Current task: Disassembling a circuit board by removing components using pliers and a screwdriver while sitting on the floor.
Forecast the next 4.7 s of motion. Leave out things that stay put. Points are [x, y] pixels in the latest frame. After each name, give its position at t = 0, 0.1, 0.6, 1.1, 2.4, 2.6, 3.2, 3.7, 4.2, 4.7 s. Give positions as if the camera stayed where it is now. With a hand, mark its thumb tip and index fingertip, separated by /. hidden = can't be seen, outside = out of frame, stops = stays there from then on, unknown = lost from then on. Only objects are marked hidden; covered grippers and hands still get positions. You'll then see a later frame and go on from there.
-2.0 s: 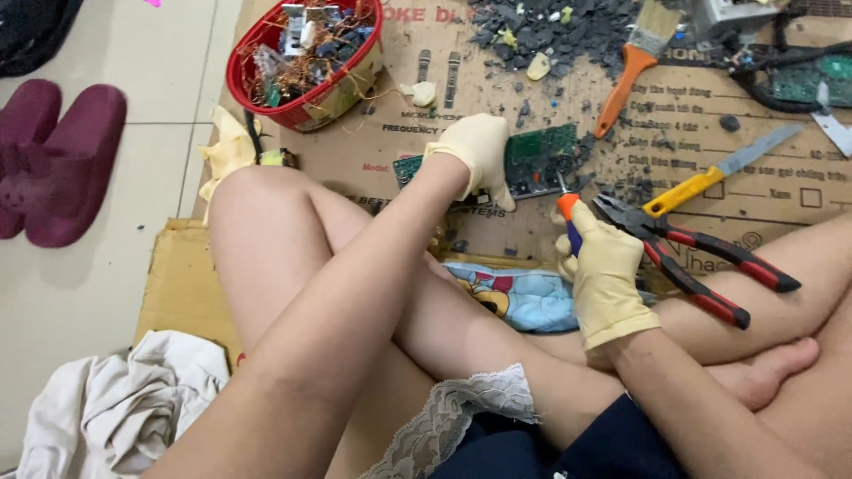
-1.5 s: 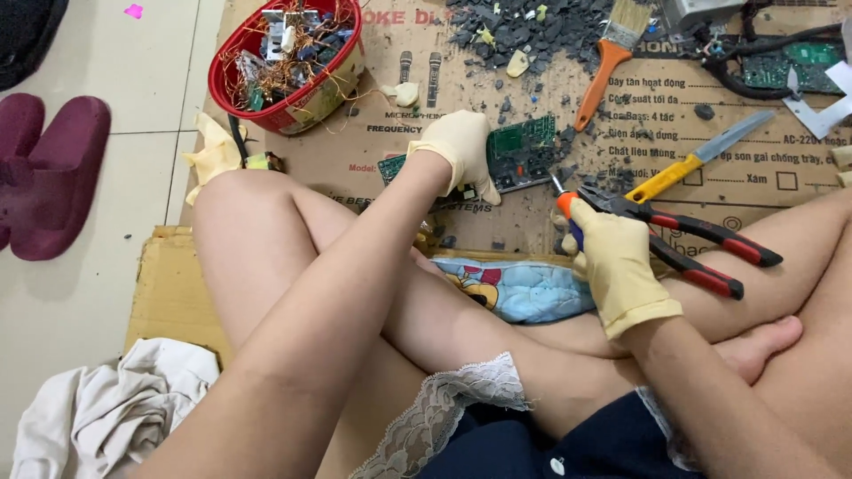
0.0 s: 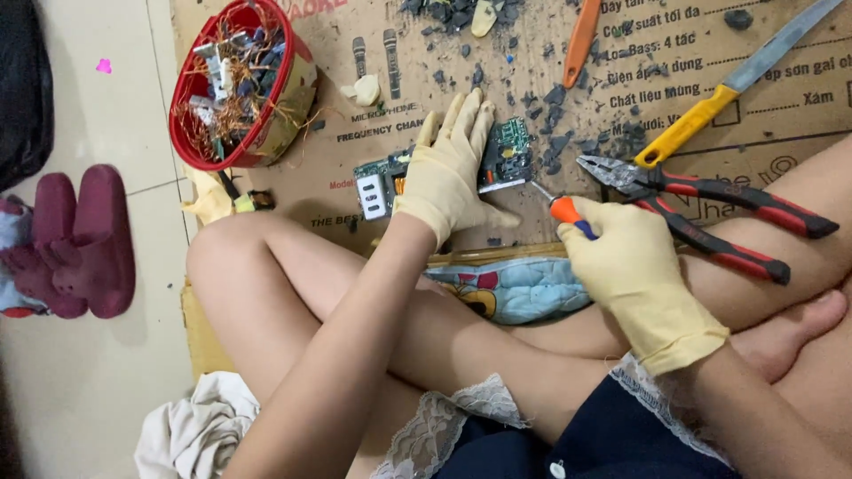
orange and blue screwdriver: [572, 216] [560, 217] [570, 194] [549, 205] [561, 191] [559, 188] [561, 188] [540, 199] [539, 208] [525, 202]
long green circuit board with metal bracket: [443, 172] [440, 174] [436, 176] [435, 175] [426, 183] [429, 181] stops
left hand: [512, 224]/[484, 99] [522, 202]/[485, 100] [515, 198]/[488, 103] [516, 195]/[486, 104] [519, 173]/[501, 155] [510, 167]/[507, 165] [494, 144]/[499, 145] [457, 129]/[454, 100] [477, 154]/[468, 148] [478, 156]/[472, 152]
right hand: [569, 231]/[568, 206] [565, 235]/[558, 200] [567, 215]/[580, 169] [551, 222]/[554, 180] [552, 209]/[563, 173] [551, 209]/[564, 173] [553, 208]/[567, 174] [537, 209]/[543, 181] [534, 220]/[534, 192] [530, 211]/[527, 179]

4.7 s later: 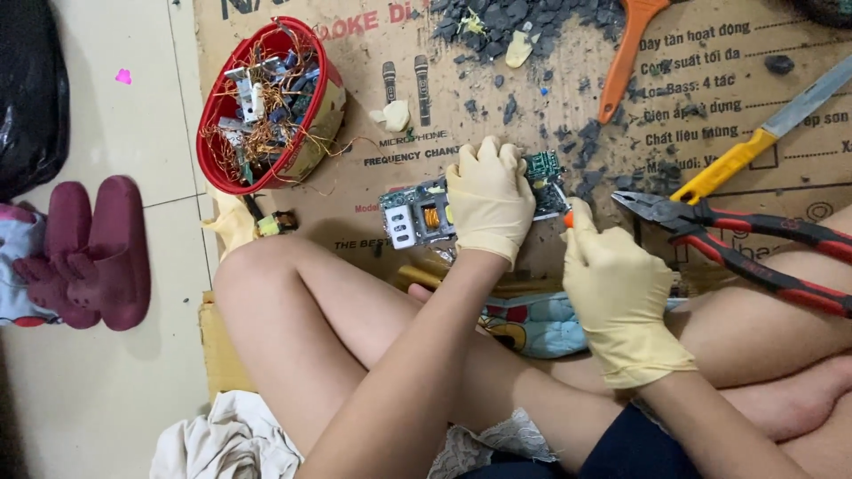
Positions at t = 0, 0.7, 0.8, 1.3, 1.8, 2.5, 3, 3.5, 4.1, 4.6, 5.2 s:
orange and blue screwdriver: [571, 222] [624, 225] [627, 223] [596, 226] [587, 239] [617, 173] [597, 229] [585, 238] [617, 226] [600, 220] [598, 215]
red and black pliers: [748, 245] [748, 245] [748, 245] [748, 245] [748, 245] [748, 245] [748, 245] [748, 245] [748, 245] [785, 217] [753, 173]
left hand: [520, 171]/[515, 168] [554, 195]/[539, 176] [562, 189]/[543, 184] [484, 142]/[462, 94] [515, 171]/[490, 119] [510, 167]/[490, 118] [508, 171]/[485, 122] [514, 173]/[490, 123] [516, 176]/[488, 124] [508, 173]/[482, 125] [509, 177]/[480, 123]
right hand: [575, 232]/[575, 199] [628, 242]/[631, 202] [632, 238]/[636, 199] [594, 248]/[599, 210] [577, 257]/[586, 224] [631, 176]/[631, 159] [601, 231]/[608, 212] [574, 249]/[586, 228] [621, 240]/[625, 213] [601, 226]/[620, 218] [607, 212]/[614, 220]

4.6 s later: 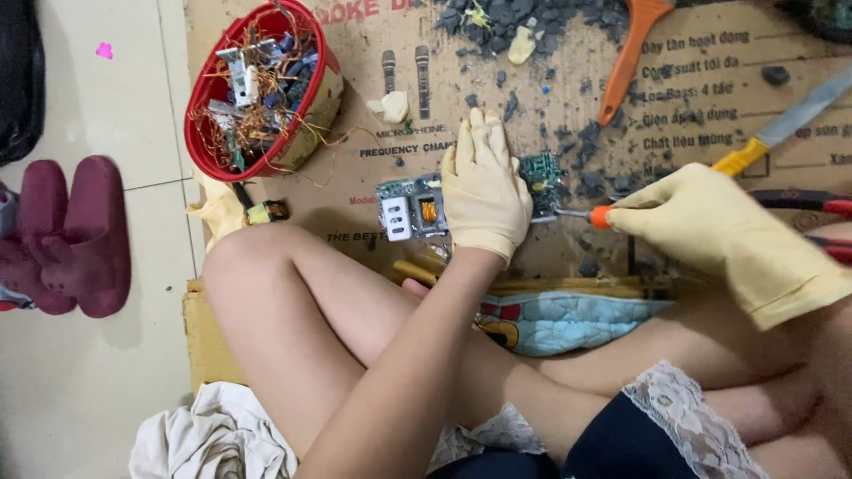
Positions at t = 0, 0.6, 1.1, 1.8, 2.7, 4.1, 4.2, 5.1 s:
orange and blue screwdriver: [604, 217] [603, 212] [601, 221] [625, 201] [563, 196] [576, 235] [580, 233] [577, 218]
red and black pliers: [792, 220] [754, 202] stops
left hand: [513, 166]/[488, 116] [513, 170]/[486, 114] [518, 165]/[489, 116] [518, 164]/[492, 114] [462, 162]/[447, 158] [479, 162]/[462, 147] stops
right hand: [607, 223]/[624, 215] [613, 209]/[619, 217] [605, 223]/[617, 221] [632, 214]/[630, 184] [577, 199]/[568, 195] [574, 240]/[586, 225] [577, 237]/[594, 225] [575, 221]/[592, 216]

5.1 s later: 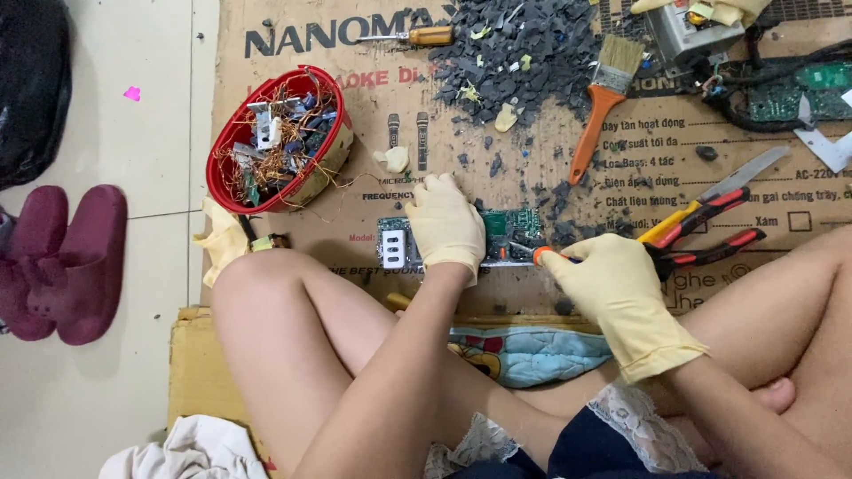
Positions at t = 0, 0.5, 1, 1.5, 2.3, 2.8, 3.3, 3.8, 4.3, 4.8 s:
orange and blue screwdriver: [547, 257] [532, 249] [535, 275] [536, 284] [542, 263] [542, 259] [530, 257] [559, 270] [559, 272] [533, 268]
right hand: [546, 258]/[559, 256] [537, 240]/[554, 251] [529, 289]/[523, 316] [528, 292]/[556, 311] [541, 256]/[581, 293] [539, 246]/[577, 280] [517, 250]/[560, 285] [552, 280]/[581, 284] [552, 284]/[575, 278] [515, 275]/[540, 299]

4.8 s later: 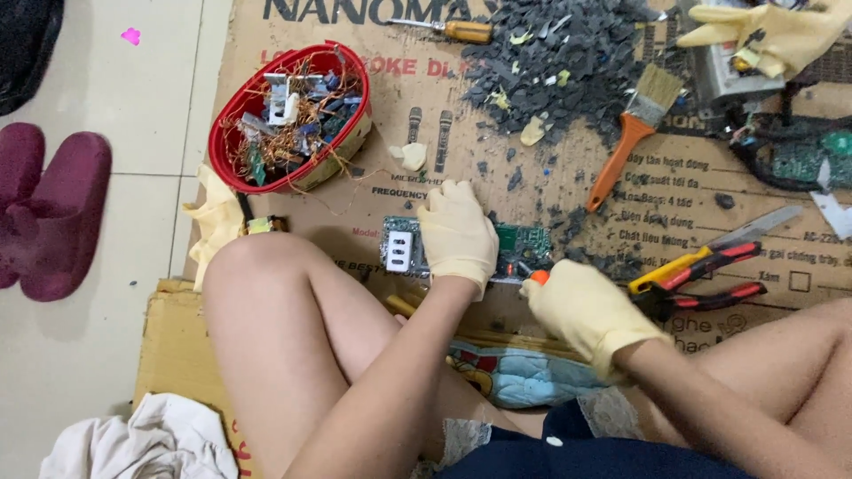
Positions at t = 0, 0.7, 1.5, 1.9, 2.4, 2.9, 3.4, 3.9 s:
orange and blue screwdriver: [542, 278] [531, 293] [591, 245] [552, 278] [561, 266] [562, 264] [553, 274] hidden
right hand: [524, 284]/[545, 309] [520, 295]/[540, 325] [579, 252]/[589, 283] [547, 279]/[573, 306] [561, 278]/[599, 301] [560, 274]/[598, 294] [538, 280]/[573, 304] [540, 299]/[553, 300]

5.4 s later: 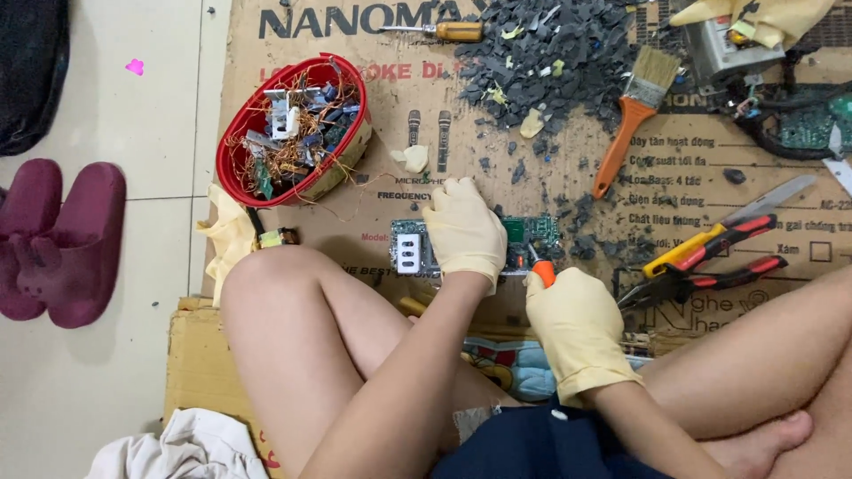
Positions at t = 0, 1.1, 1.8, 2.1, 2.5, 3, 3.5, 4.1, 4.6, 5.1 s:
orange and blue screwdriver: [545, 273] [597, 256] [619, 237] [619, 237] [619, 237] [619, 237] [619, 237] [619, 237] [619, 237] hidden
right hand: [531, 274]/[555, 299] [587, 270]/[596, 261] [522, 238]/[536, 233] [522, 233]/[540, 235] [533, 232]/[537, 238] [582, 172]/[583, 179] [545, 244]/[557, 236] [530, 233]/[538, 234] [538, 230]/[538, 232] [704, 116]/[598, 116]

